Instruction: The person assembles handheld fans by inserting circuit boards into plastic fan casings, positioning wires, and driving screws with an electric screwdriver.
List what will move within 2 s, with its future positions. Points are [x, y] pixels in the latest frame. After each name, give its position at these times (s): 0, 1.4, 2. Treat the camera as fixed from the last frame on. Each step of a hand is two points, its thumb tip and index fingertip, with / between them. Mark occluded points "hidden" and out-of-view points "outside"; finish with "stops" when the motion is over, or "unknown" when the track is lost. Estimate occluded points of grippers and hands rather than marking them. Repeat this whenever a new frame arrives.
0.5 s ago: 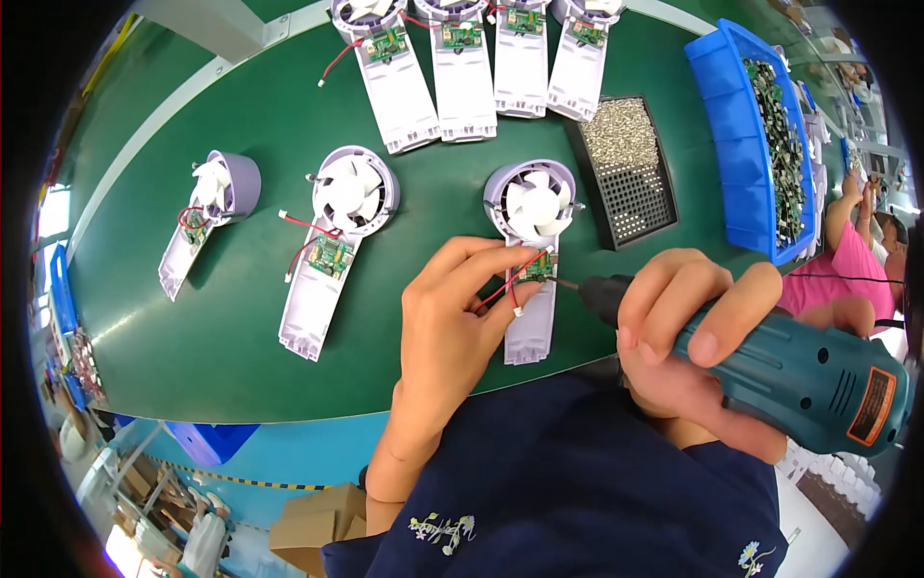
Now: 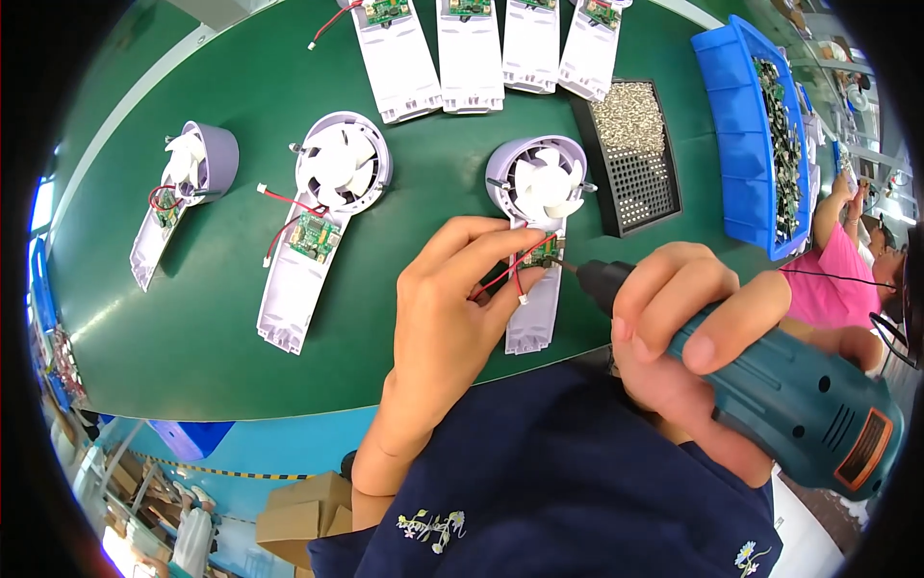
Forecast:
teal electric screwdriver: [751, 373] [710, 170] [710, 170]
lavender handheld fan casing with circuit board: [537, 238] [531, 241] [512, 267]
left hand: [527, 271]/[535, 230] [512, 270]/[512, 241] [500, 307]/[494, 279]
right hand: [726, 512]/[887, 342] [654, 258]/[666, 217] [525, 313]/[513, 283]

